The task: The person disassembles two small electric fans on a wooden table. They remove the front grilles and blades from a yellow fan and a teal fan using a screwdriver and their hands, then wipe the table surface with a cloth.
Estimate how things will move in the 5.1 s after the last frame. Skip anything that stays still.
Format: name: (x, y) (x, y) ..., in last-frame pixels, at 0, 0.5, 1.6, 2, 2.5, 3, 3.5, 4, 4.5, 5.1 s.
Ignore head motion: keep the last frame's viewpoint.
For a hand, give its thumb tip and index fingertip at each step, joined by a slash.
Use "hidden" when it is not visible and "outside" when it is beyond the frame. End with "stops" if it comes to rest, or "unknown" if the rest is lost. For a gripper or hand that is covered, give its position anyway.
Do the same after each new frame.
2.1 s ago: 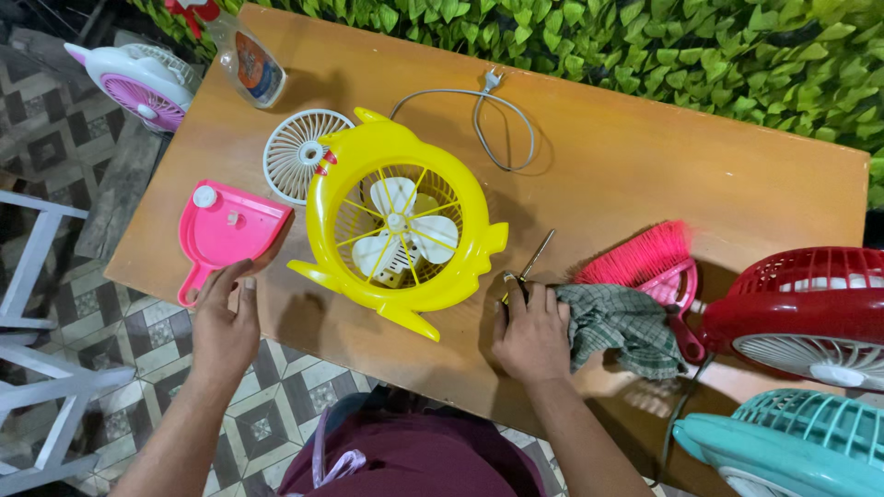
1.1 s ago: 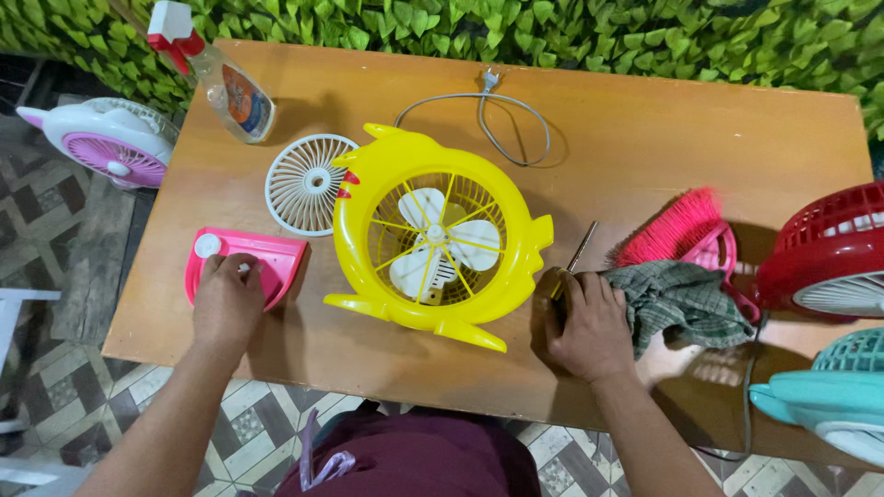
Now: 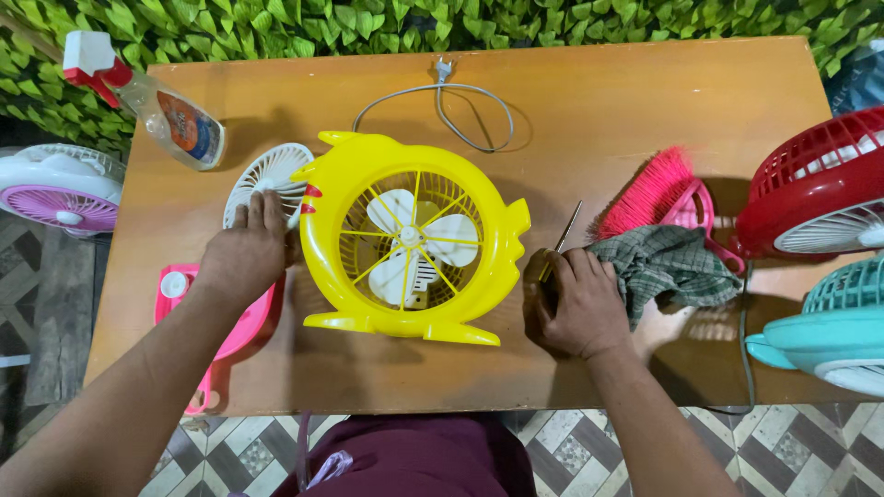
round white fan grille: (269, 189) (224, 131) (410, 233) (415, 238) stops
small beige plastic fastener: (234, 297) (234, 297) (234, 297) (234, 297) (234, 297) (234, 297) (234, 297) (229, 308) (225, 314) (239, 292)
left hand: (284, 237)/(268, 189) (209, 201)/(188, 138) (393, 314)/(399, 255) (434, 271)/(407, 200) (424, 284)/(415, 210) (419, 285)/(410, 210) (422, 283)/(410, 211) (339, 250)/(324, 193) (226, 323)/(202, 305) (248, 310)/(226, 283)

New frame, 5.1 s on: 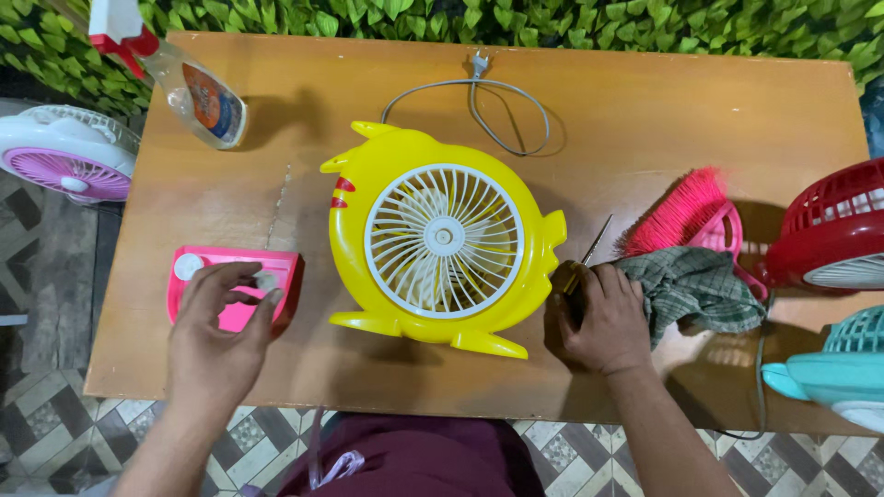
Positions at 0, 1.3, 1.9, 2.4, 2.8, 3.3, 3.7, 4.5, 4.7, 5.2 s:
yellow and black screwdriver: (584, 261) (584, 261) (584, 261) (584, 261) (584, 261) (589, 251) (665, 210) (478, 211) (482, 209) hidden
small beige plastic fastener: (265, 280) (459, 219) (459, 223) (464, 224) (476, 221) (471, 221) (471, 223) (463, 233) (464, 233) hidden
left hand: (275, 300)/(254, 271) (453, 238)/(455, 208) (453, 243)/(455, 212) (456, 245)/(458, 213) (470, 241)/(469, 210) (467, 242)/(465, 213) (467, 245)/(463, 216) (466, 253)/(456, 226) stops
right hand: (557, 301)/(578, 269) (575, 287)/(595, 253) (575, 291)/(595, 254) (578, 289)/(595, 255) (579, 295)/(595, 254) (598, 292)/(599, 255) (778, 160)/(739, 173) (491, 199)/(512, 174) (491, 196)/(513, 167) (477, 206)/(509, 184)

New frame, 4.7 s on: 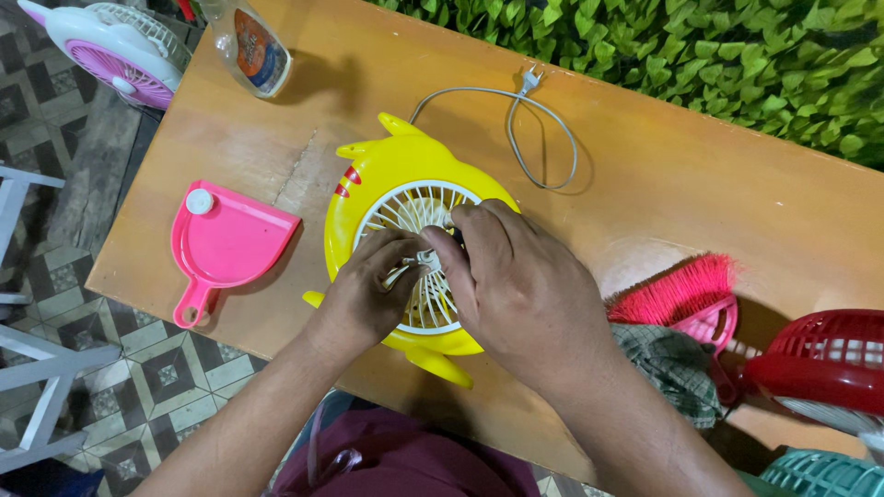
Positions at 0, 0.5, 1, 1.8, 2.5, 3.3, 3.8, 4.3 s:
left hand: (423, 277)/(422, 247) (421, 278)/(420, 251) (420, 290)/(427, 244) stops
right hand: (431, 248)/(460, 227) (416, 252)/(452, 241) (405, 263)/(413, 217) (415, 262)/(425, 227) (405, 270)/(401, 230) (402, 268)/(415, 227) (414, 257)/(431, 220) (401, 296)/(402, 277)

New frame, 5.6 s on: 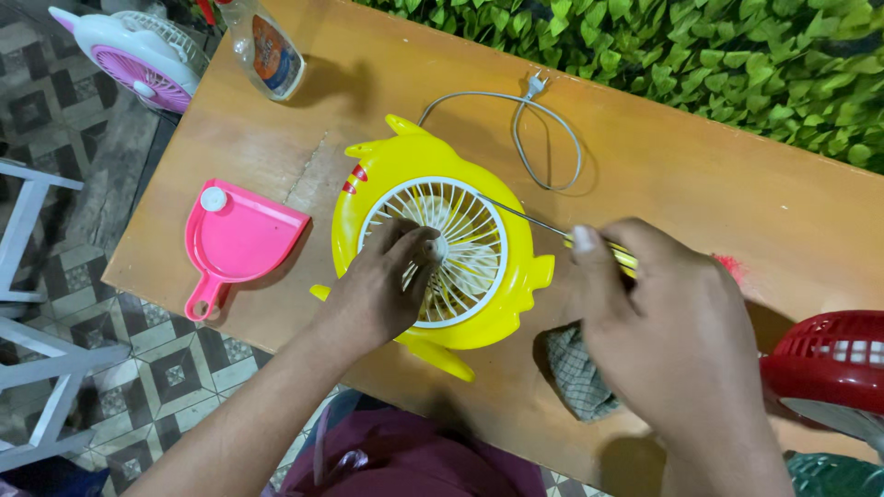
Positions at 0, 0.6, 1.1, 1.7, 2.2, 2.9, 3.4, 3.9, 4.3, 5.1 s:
yellow and black screwdriver: (569, 237) (632, 333) (607, 337) (549, 332) (541, 331) (541, 331) hidden hidden hidden hidden
round white fan cap: (213, 199) (213, 199) (213, 199) (213, 199) (231, 209) (423, 280) (424, 250) (431, 257) stops
left hand: (430, 269)/(433, 237) (425, 266)/(422, 240) (354, 254)/(342, 235) (225, 226)/(181, 186) (239, 212)/(228, 210) (406, 286)/(410, 268) (377, 287)/(328, 231) (405, 312)/(357, 232) (410, 311)/(369, 236) (410, 323)/(366, 226)
right hand: (588, 241)/(595, 261) (624, 334)/(628, 343) (589, 345)/(604, 347) (531, 360)/(560, 348) (557, 348)/(585, 349) (424, 309)/(442, 264) (422, 274)/(438, 243) (411, 276)/(457, 257) (411, 276)/(441, 244) (413, 274)/(452, 270)

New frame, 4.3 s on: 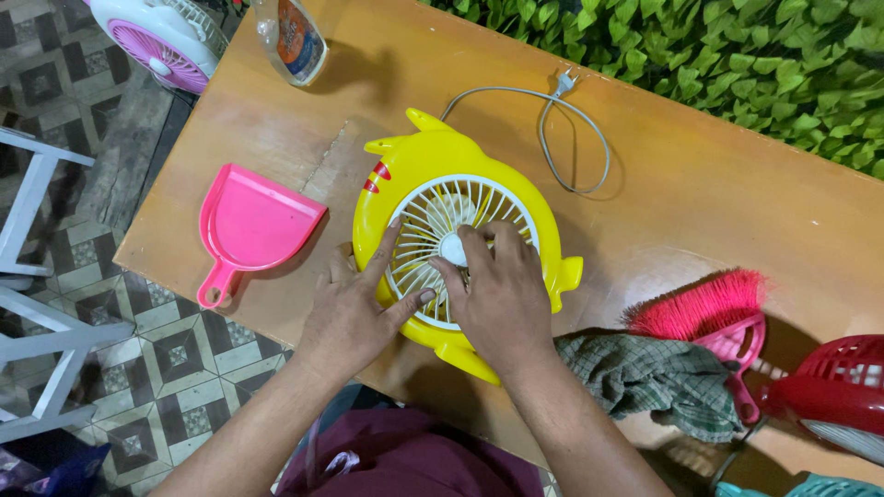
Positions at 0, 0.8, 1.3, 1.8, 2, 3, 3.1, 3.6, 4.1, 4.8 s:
round white fan cap: (456, 248) (456, 247) (466, 252) (465, 247) (466, 246) (461, 246) (461, 247) (458, 248) (452, 269) (454, 262)
left hand: (427, 303)/(390, 225) (427, 315)/(387, 215) (441, 316)/(458, 239) (442, 311)/(454, 234) (443, 310)/(452, 231) (440, 262)/(449, 220) (438, 261)/(452, 226) (401, 244)/(340, 185) (396, 259)/(346, 211) (399, 259)/(343, 214)
right hand: (432, 268)/(463, 236) (433, 266)/(473, 262) (454, 274)/(485, 247) (456, 267)/(482, 243) (452, 265)/(478, 246) (460, 271)/(488, 255) (464, 271)/(489, 252) (470, 277)/(492, 241) (451, 293)/(457, 256) (428, 272)/(478, 271)

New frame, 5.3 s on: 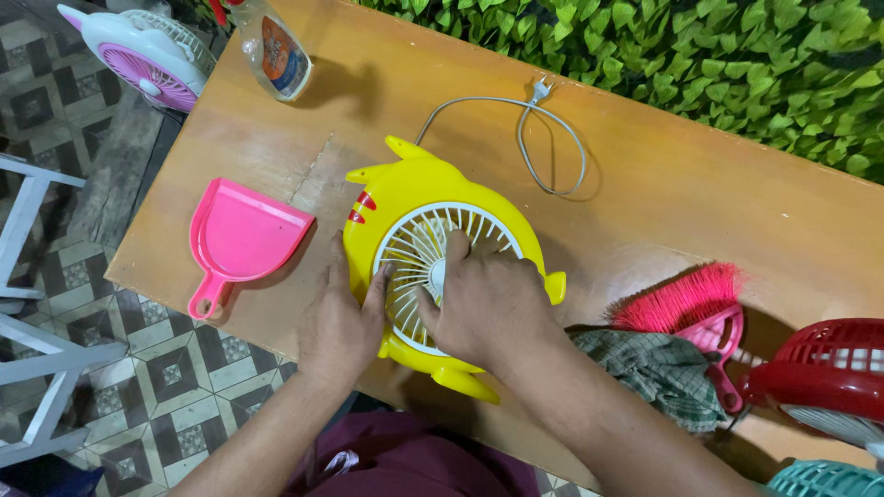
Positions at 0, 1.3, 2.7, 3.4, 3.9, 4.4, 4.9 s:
yellow electric fan: (445, 269) (443, 268) (419, 267) (402, 275) (435, 265) (430, 274) (426, 272)
green checked cloth: (652, 374) (652, 374) (398, 342) (279, 357) (330, 286) (391, 365) (579, 320)
round white fan cap: (441, 277) (441, 266) (401, 284) stops
left hand: (389, 273)/(332, 233) (382, 270)/(328, 236) (338, 257)/(340, 262) (315, 269)/(341, 262) (287, 268)/(346, 274) (327, 273)/(356, 275) (340, 283)/(351, 248)
right hand: (422, 289)/(473, 275) (417, 266)/(455, 285) (379, 322)/(415, 309) (290, 345)/(324, 334) (303, 307)/(313, 264) (388, 417)/(413, 379) (580, 335)/(596, 334)

